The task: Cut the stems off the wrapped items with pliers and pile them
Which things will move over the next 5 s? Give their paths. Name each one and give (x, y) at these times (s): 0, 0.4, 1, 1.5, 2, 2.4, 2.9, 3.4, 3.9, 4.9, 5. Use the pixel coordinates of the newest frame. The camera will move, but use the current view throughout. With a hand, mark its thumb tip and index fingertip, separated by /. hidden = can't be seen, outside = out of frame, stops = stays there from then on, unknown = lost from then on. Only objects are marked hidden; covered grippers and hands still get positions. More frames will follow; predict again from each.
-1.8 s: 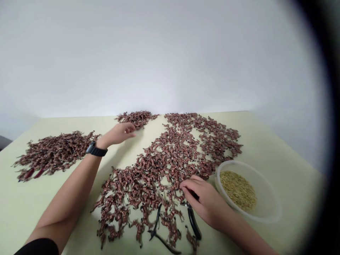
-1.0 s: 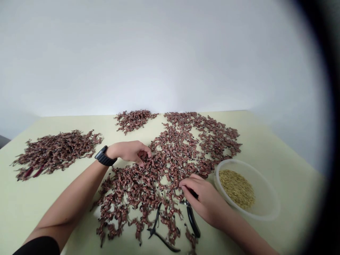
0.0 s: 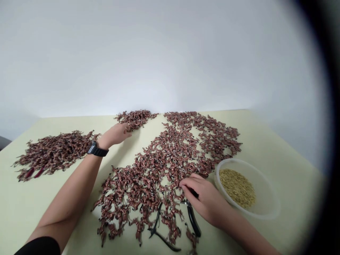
bunch of small brown horse-shaped pieces: hidden hidden hidden hidden (151, 147) (156, 151) (155, 153) (154, 154) (154, 157) (157, 156) (157, 157)
small brown horse-shaped piece: hidden hidden hidden hidden hidden (142, 154) (139, 147) (136, 146) (135, 144) (137, 153) (143, 154)
left hand: (133, 135)/(131, 131) (145, 157)/(147, 150) (153, 152)/(146, 153) (147, 152)/(146, 153) (147, 149)/(149, 145) (143, 157)/(145, 154) (138, 144)/(139, 143) (132, 140)/(132, 141) (138, 144)/(139, 141) (136, 155)/(136, 152) (139, 156)/(140, 152)
right hand: (185, 186)/(183, 192) (185, 186)/(182, 192) (185, 185)/(182, 191) (158, 162)/(153, 160) (150, 152)/(152, 155) (159, 147)/(159, 146) (159, 148)/(159, 148) (157, 152)/(158, 149) (153, 157)/(156, 152) (157, 152)/(159, 148) (156, 152)/(159, 149)

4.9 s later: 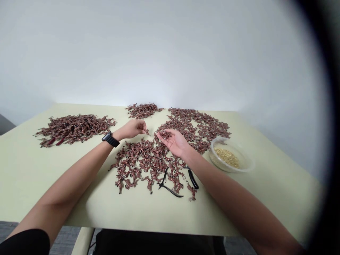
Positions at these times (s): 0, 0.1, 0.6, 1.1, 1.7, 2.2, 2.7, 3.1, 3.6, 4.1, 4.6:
small brown horse-shaped piece: (147, 132) (154, 131) (162, 134) hidden hidden hidden hidden hidden hidden hidden hidden
left hand: (147, 133)/(147, 132) (151, 132)/(151, 130) (162, 131)/(164, 131) (152, 132)/(151, 131) (145, 137)/(144, 137) (161, 127)/(161, 125) (154, 147)/(153, 143) (152, 135)/(153, 133) (160, 126)/(163, 123) (158, 139)/(156, 136) (156, 135)/(155, 136)

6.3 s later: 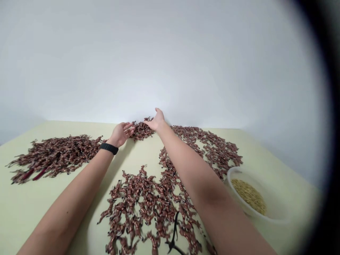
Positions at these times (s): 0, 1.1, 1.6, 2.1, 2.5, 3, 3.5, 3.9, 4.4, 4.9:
small brown horse-shaped piece: hidden (162, 159) (161, 155) (155, 147) (140, 135) (129, 134) hidden hidden hidden hidden
left hand: (129, 123)/(131, 123) (163, 168)/(168, 158) (163, 157)/(158, 161) (153, 144)/(153, 147) (140, 132)/(139, 135) (132, 129)/(132, 132) unknown
right hand: (155, 108)/(153, 109) (188, 168)/(181, 164) stops

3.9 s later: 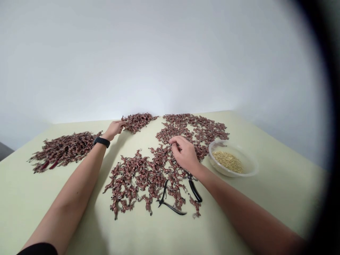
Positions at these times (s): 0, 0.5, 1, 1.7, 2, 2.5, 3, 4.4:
small brown horse-shaped piece: hidden hidden hidden hidden (166, 118) (166, 114) (139, 111) hidden
left hand: (127, 122)/(126, 127) (128, 120)/(127, 127) (133, 124)/(130, 120) unknown
right hand: (175, 145)/(170, 144) (175, 144)/(170, 144) (175, 144)/(170, 144) (168, 147)/(162, 148) (172, 148)/(167, 148) stops

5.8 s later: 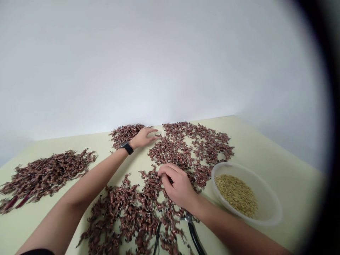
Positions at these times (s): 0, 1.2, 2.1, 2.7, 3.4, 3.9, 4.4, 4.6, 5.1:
small brown horse-shaped piece: hidden hidden (152, 142) (149, 135) (129, 124) hidden hidden hidden hidden
small brown horse-shaped piece: hidden hidden hidden hidden hidden hidden (155, 151) (155, 152) (141, 140)
left hand: (156, 137)/(158, 131) (152, 136)/(154, 138) (153, 145)/(156, 141) (150, 139)/(149, 136) (131, 124)/(132, 121) (157, 149)/(158, 142) (155, 159)/(160, 147) (155, 158)/(160, 151) (140, 140)/(139, 139)

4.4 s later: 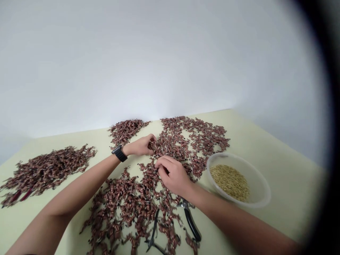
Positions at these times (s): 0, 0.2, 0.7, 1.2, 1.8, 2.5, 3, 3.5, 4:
small brown horse-shaped piece: (153, 145) (153, 146) (139, 134) (127, 135) (127, 136) (130, 139) (130, 140) (128, 144) (128, 150)
left hand: (154, 153)/(158, 141) (153, 151)/(158, 145) (138, 135)/(137, 134) (130, 133)/(127, 133) (128, 134)/(130, 133) (132, 136)/(134, 134) (131, 134)/(134, 133) (131, 134)/(133, 134) (128, 131)/(129, 130)

